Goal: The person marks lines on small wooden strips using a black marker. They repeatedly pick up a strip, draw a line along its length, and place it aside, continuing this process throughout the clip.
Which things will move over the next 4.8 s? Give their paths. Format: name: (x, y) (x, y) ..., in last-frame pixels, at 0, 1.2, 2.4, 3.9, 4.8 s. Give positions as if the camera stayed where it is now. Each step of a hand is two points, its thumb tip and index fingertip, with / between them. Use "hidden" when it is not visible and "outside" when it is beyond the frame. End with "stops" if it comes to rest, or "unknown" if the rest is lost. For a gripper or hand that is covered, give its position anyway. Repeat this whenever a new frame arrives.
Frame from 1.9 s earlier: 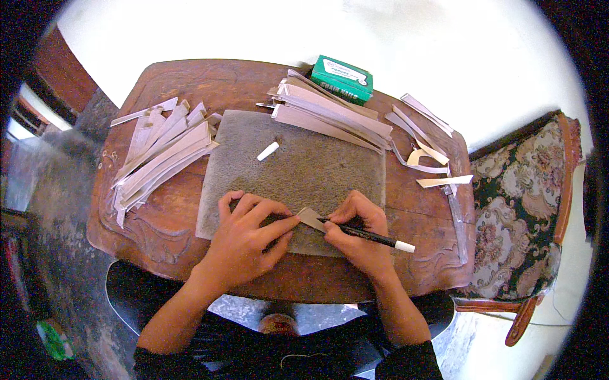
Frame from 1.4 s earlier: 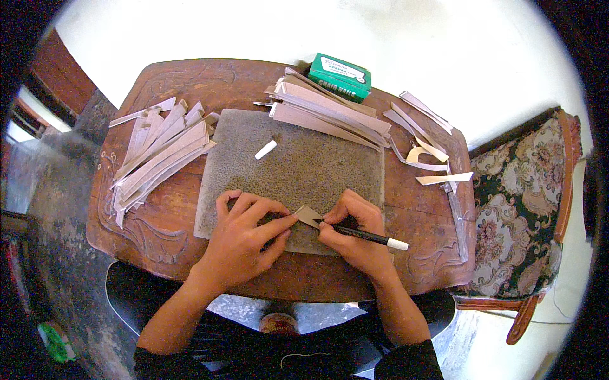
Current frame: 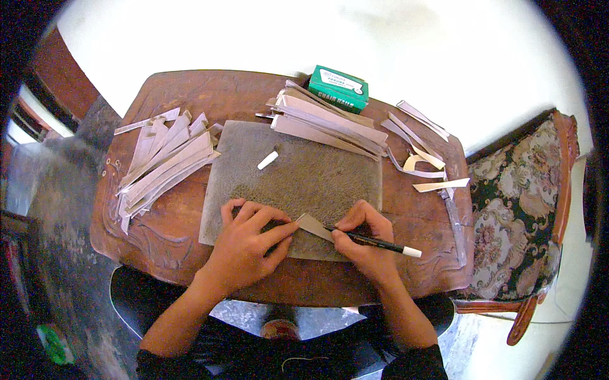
black marker with white end: (375, 242) (365, 248) (384, 250) (368, 251) (381, 262)
right hand: (331, 235)/(344, 228) (326, 241)/(338, 235) (342, 238)/(356, 236) (330, 243)/(343, 238) (341, 250)/(354, 246)

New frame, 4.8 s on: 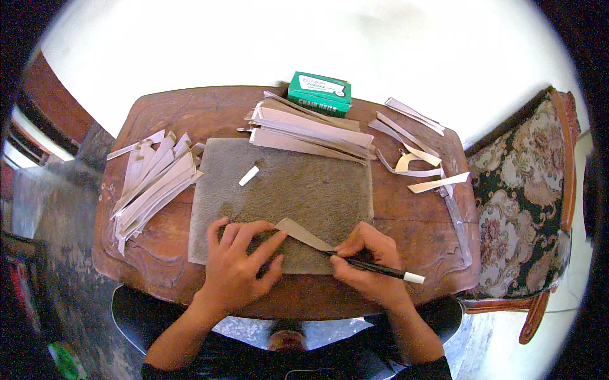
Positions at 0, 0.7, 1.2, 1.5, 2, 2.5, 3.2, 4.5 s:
black marker with white end: (376, 268) (367, 261) (361, 256) (361, 256) (368, 258) (366, 257) (371, 257) (374, 256)

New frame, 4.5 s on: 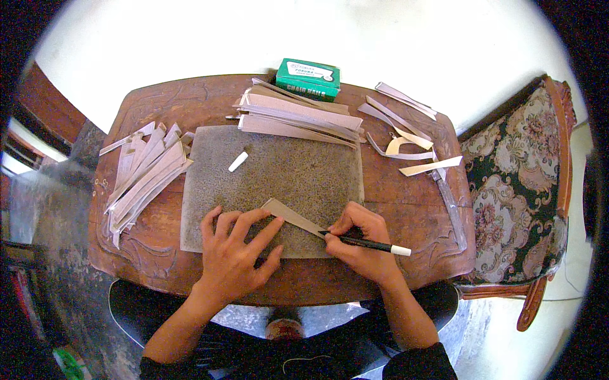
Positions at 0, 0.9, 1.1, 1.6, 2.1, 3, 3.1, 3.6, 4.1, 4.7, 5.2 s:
black marker with white end: (366, 243) (365, 244) (365, 243) (386, 253) (375, 243) (374, 244) (373, 244) (376, 245) (373, 254) (371, 245) (369, 246)
right hand: (326, 239)/(342, 233) (325, 239)/(340, 233) (326, 238)/(340, 232) (343, 245)/(358, 241) (335, 238)/(349, 233) (334, 239)/(350, 233) (334, 238)/(349, 233) (333, 239)/(347, 234) (330, 243)/(344, 241) (330, 241)/(344, 234) (328, 241)/(343, 235)

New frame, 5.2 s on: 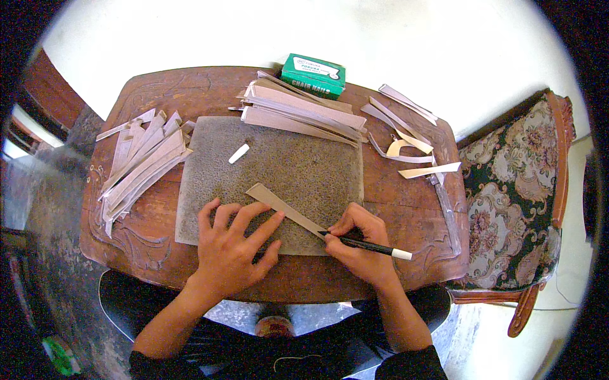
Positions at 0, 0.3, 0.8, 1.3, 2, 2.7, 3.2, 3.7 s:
black marker with white end: (366, 246) (366, 245) (366, 246) (382, 243) (371, 244) (368, 245) (368, 245) (379, 241)
right hand: (326, 239)/(341, 233) (326, 238)/(341, 235) (325, 239)/(340, 234) (337, 235)/(351, 232) (329, 240)/(344, 232) (327, 239)/(343, 234) (327, 240)/(342, 234) (335, 236)/(350, 231)

